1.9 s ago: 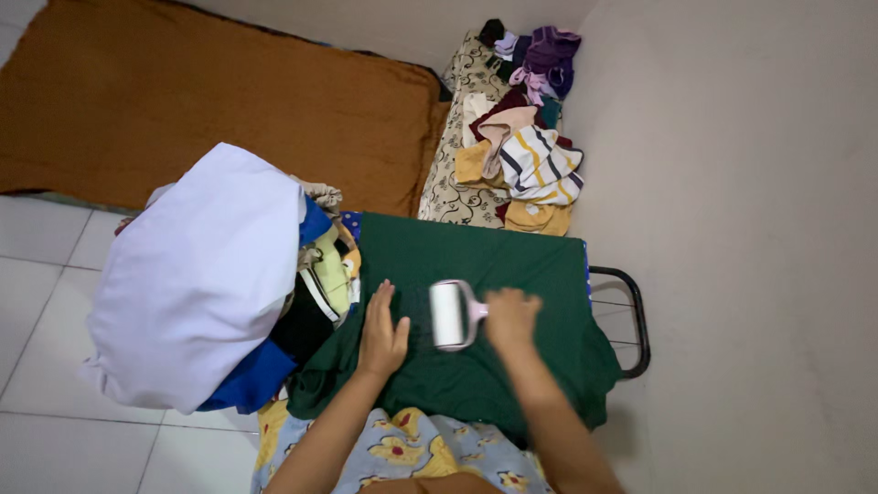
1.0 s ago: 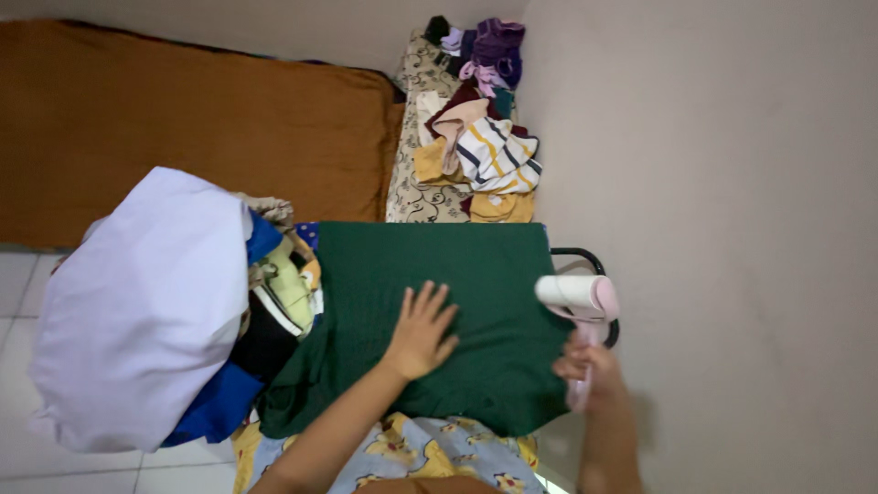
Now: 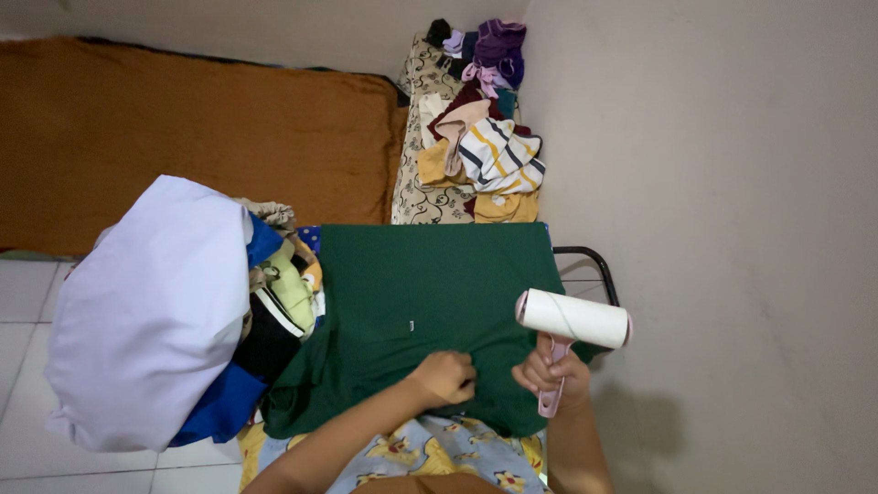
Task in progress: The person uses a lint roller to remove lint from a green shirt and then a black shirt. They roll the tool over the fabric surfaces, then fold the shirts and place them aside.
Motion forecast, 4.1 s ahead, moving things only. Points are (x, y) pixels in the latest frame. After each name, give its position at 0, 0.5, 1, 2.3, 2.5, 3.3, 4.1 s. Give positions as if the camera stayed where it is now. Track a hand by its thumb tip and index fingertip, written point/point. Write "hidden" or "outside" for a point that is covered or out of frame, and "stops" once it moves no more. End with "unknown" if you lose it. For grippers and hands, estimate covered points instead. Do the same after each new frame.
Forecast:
pink lint roller with white roll: (569, 331) (559, 316) (492, 327) (533, 361) (546, 365) (539, 336) (450, 284)
left hand: (471, 389)/(464, 384) (484, 386)/(487, 383) (450, 346)/(408, 284) (445, 357)/(405, 289) (444, 351)/(407, 291) (422, 357)/(400, 311) (404, 294)/(396, 289)
right hand: (557, 368)/(551, 361) (553, 348)/(543, 346) (502, 336)/(487, 340) (551, 366)/(544, 382) (568, 369)/(567, 389) (546, 340)/(506, 333) (455, 312)/(462, 300)

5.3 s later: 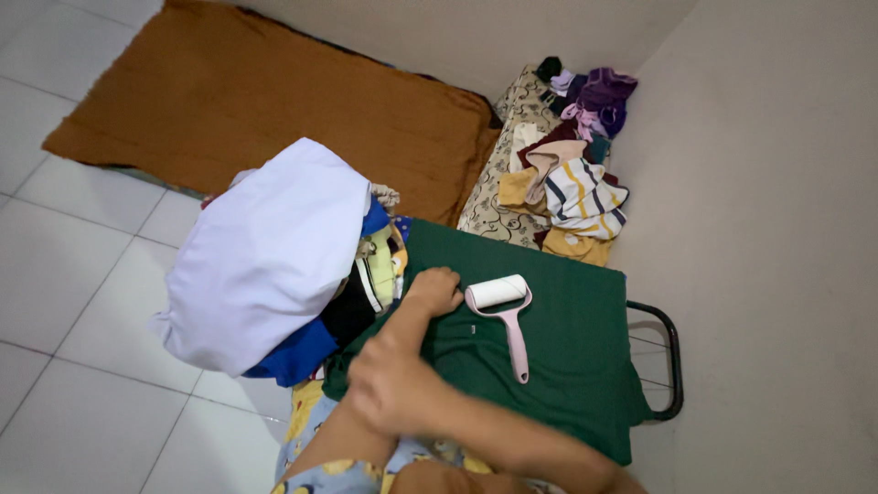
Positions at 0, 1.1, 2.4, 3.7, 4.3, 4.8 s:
pink lint roller with white roll: (503, 305) (487, 244) (588, 297) (554, 343) (505, 241) (499, 362)
left hand: (459, 295)/(452, 287) (480, 335)/(445, 277) (525, 377)/(523, 311) (506, 367)/(460, 303) (491, 372)/(442, 302) (476, 373)/(436, 300)
right hand: (351, 410)/(352, 396) (484, 280)/(500, 251) (577, 317)/(593, 302) (559, 379)/(574, 356) (499, 268)/(509, 249) (496, 394)/(508, 365)

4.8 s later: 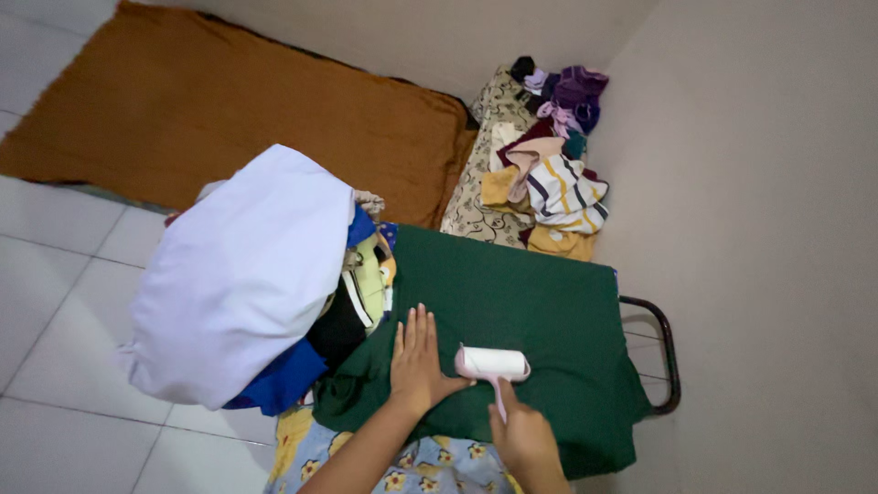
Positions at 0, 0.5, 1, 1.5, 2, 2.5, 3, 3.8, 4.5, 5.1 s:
pink lint roller with white roll: (492, 370) (493, 247) (489, 364) (494, 241) (478, 363) (474, 242) (460, 357) (445, 299) (443, 226) (561, 310)
left hand: (471, 384)/(425, 311) (472, 381)/(422, 309) (474, 384)/(422, 310) (476, 380)/(424, 312) (432, 340)/(413, 305) (441, 339)/(412, 304) (411, 335)/(402, 304) (414, 342)/(398, 308) (428, 341)/(403, 307) (424, 350)/(421, 328)
right hand: (492, 404)/(503, 373) (485, 268)/(499, 248) (488, 399)/(498, 368) (484, 258)/(497, 242) (481, 392)/(489, 370) (465, 260)/(478, 244) (459, 378)/(467, 354) (443, 325)/(452, 303) (449, 242)/(455, 226) (574, 341)/(560, 330)

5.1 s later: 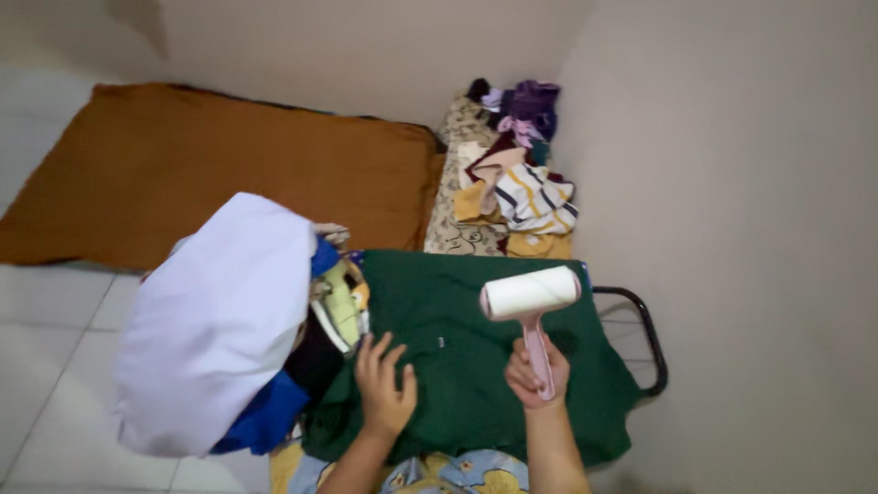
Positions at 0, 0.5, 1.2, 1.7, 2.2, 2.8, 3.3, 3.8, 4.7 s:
pink lint roller with white roll: (531, 310) (583, 339) (619, 356) (622, 373) (697, 153) (632, 342) (496, 349) (494, 267) (490, 263)
dark green shirt: (469, 351) (469, 351) (476, 351) (477, 354) (510, 208) (488, 334) (483, 343) stops
left hand: (405, 368)/(399, 347) (354, 404)/(331, 377) (354, 402)/(349, 397) (382, 427)/(384, 412) (392, 183)/(395, 172) (354, 362)/(335, 327) (466, 404)/(428, 328) (450, 376)/(425, 330) (448, 376)/(424, 330)
right hand: (548, 338)/(533, 329) (602, 376)/(573, 346) (600, 393)/(630, 383) (610, 419)/(639, 402) (675, 203)/(699, 195) (620, 380)/(631, 380) (510, 376)/(499, 376) (500, 288)/(489, 293) (500, 283)/(491, 290)

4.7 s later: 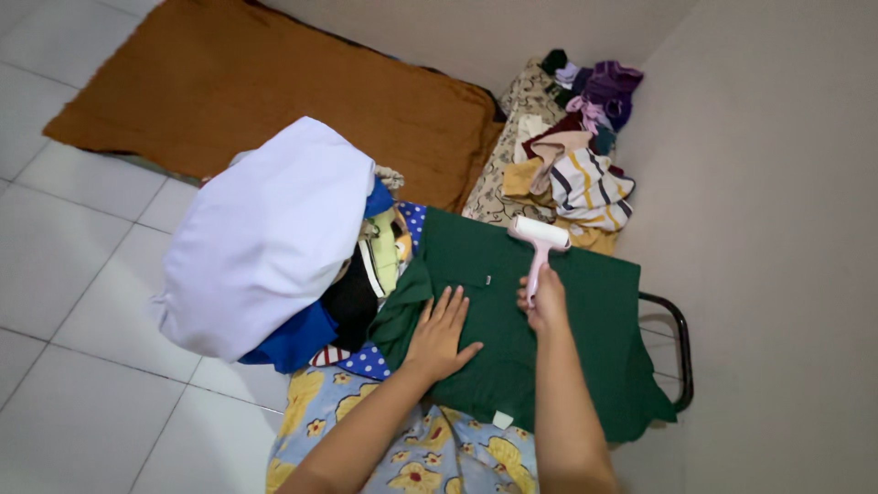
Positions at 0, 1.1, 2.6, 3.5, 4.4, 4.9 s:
pink lint roller with white roll: (539, 244) (526, 231) (514, 338) (618, 368) (609, 333) (607, 316)
left hand: (478, 347)/(463, 297) (479, 348)/(464, 301) (455, 317)/(454, 299) (557, 373)/(554, 363) (534, 352)/(520, 302) (530, 355)/(516, 304)
right hand: (545, 267)/(534, 272) (524, 250)/(543, 235) (519, 367)/(533, 350) (624, 404)/(633, 384) (608, 365)/(628, 346) (609, 340)/(629, 328)

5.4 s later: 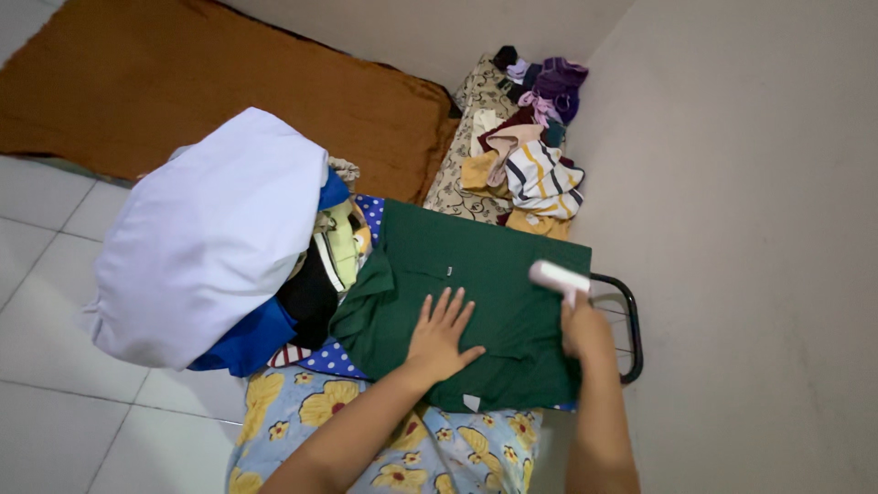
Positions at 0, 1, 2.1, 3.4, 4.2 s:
pink lint roller with white roll: (562, 283) (642, 380) (490, 223) (422, 255) (624, 338)
left hand: (482, 350)/(469, 301) (543, 429)/(553, 422) (426, 317)/(426, 291) (387, 310)/(375, 274) (384, 339)/(376, 311)
right hand: (567, 304)/(581, 298) (664, 438)/(660, 414) (486, 242)/(503, 228) (422, 278)/(437, 262) (580, 387)/(580, 358)

